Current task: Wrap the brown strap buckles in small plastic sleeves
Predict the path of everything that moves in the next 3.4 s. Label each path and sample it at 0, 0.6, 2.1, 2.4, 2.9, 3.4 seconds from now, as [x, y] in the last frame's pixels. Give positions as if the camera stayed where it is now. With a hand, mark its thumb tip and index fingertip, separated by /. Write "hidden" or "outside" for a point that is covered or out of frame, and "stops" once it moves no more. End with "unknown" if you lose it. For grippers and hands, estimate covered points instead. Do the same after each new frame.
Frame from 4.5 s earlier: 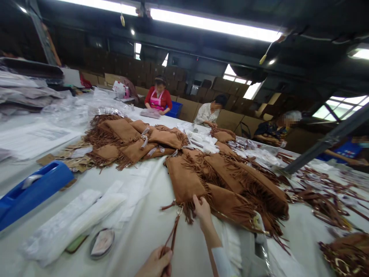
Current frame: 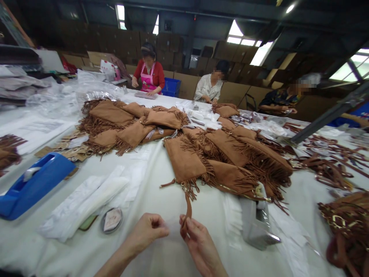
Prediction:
brown fringed pouch with wrist strap: [184, 160] [184, 160] [184, 160] [183, 161] [178, 176] [179, 178]
long clear plastic sleeve: [161, 240] [159, 243] [148, 254] [159, 238] [141, 258] [143, 250]
left hand: [170, 229]/[165, 231] [167, 235]/[164, 237] [167, 234]/[161, 245] [172, 218]/[167, 230] [160, 234]/[153, 246] [168, 209]/[165, 224]
right hand: [186, 219]/[181, 219] [181, 213]/[176, 218] [171, 198]/[174, 204] [169, 203]/[170, 209] [171, 201]/[169, 207] [168, 203]/[168, 213]

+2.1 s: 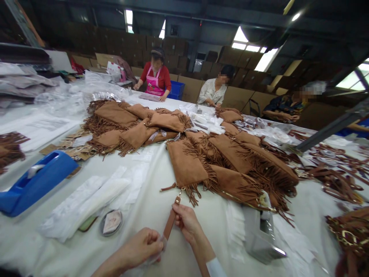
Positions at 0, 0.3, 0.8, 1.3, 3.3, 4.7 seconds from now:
brown fringed pouch with wrist strap: [187, 164] [186, 165] [181, 180] [181, 182] stops
long clear plastic sleeve: [148, 261] [159, 244] [140, 264] [143, 255] [147, 244] hidden
left hand: [168, 240]/[161, 251] [173, 224]/[167, 236] [160, 240]/[153, 253] [170, 214]/[166, 229] [164, 199]/[166, 212] [162, 220]/[162, 231]
right hand: [173, 203]/[175, 209] [171, 208]/[172, 214] [172, 205]/[170, 211] [169, 207]/[168, 218] [166, 212]/[167, 216] [161, 218]/[163, 225]

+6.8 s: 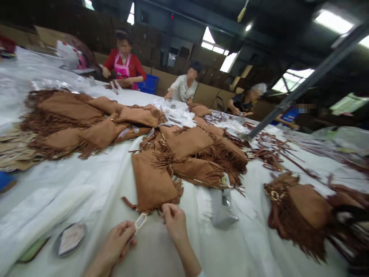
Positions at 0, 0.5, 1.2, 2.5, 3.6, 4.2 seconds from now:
left hand: [140, 222]/[137, 232] [142, 225]/[138, 233] [143, 224]/[139, 231] [140, 227]/[140, 224] [142, 224]/[140, 225] [140, 217]/[141, 203]
right hand: [166, 203]/[164, 212] [235, 209]/[231, 212] [213, 232]/[211, 236] [140, 222]/[143, 232] [141, 224]/[141, 218] [146, 208]/[152, 218]

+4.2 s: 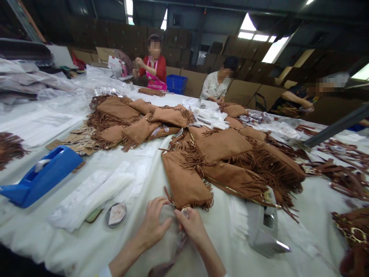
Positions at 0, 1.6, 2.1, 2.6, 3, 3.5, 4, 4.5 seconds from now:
brown fringed pouch with wrist strap: [184, 181] [185, 184] [187, 185] [188, 186] [187, 187] [187, 189] [186, 188] [185, 186]
long clear plastic sleeve: [173, 255] hidden hidden [211, 239] [216, 246] stops
small clear plastic sleeve: hidden hidden hidden [135, 183] [162, 230] [169, 220] [162, 227] [152, 257]
left hand: [168, 216]/[170, 202] [172, 226]/[171, 238] [133, 189]/[137, 193] [134, 187]/[137, 189] [159, 216]/[156, 225] [166, 205]/[169, 218] [166, 214]/[160, 222] [160, 242]/[153, 246]
right hand: [175, 208]/[180, 220] [175, 217]/[177, 226] unknown

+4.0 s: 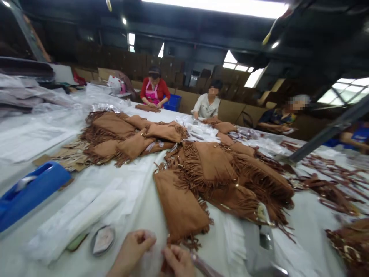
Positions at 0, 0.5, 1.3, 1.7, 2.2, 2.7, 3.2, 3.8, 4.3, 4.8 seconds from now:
long clear plastic sleeve: [205, 269] [205, 269] [205, 269] [205, 269] [205, 269] [205, 269] [205, 269] [208, 271] [211, 263] [211, 249]
small clear plastic sleeve: [152, 255] outside outside outside outside outside outside outside outside [160, 273]
left hand: [157, 239]/[150, 250] [149, 276]/outside outside [158, 262]/outside outside/[151, 276] outside outside [165, 263]/[157, 272] [166, 252]/[159, 267] [168, 256]/[163, 264]

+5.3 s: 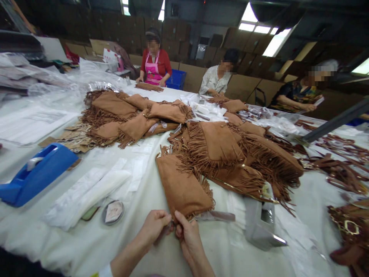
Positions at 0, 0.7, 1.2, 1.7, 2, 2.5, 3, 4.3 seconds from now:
brown fringed pouch with wrist strap: [183, 188] [183, 189] [182, 188] [183, 190] [183, 189] [181, 192] [181, 192] [182, 195]
long clear plastic sleeve: [214, 215] [211, 219] [211, 219] [211, 219] [211, 218] [207, 226] [207, 227] [212, 223]
small clear plastic sleeve: [167, 231] [168, 228] [168, 223] [167, 223] [168, 222] [169, 226] [169, 227] [166, 233]
left hand: [173, 214]/[171, 226] [171, 212]/[169, 224] [168, 224]/[171, 220] [168, 222]/[169, 226] [173, 224]/[170, 233] [171, 225]/[167, 238] [171, 228]/[167, 239] [166, 235]/[167, 242]
right hand: [177, 211]/[179, 222] [169, 218]/[172, 226] [169, 219]/[169, 225] [169, 219]/[169, 228] [168, 221]/[170, 231] [289, 240]/[288, 241] [285, 249]/[280, 251] [169, 227]/[168, 242]

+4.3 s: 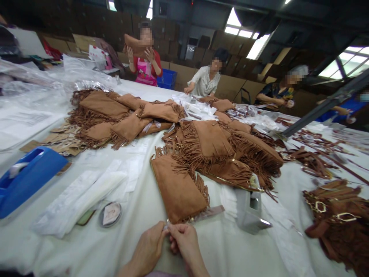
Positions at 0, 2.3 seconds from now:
brown fringed pouch with wrist strap: [179, 191] [153, 150]
long clear plastic sleeve: [208, 213] [173, 202]
left hand: [166, 230]/[167, 236] [146, 152]/[144, 149]
right hand: [168, 221]/[168, 235] [177, 224]/[176, 214]

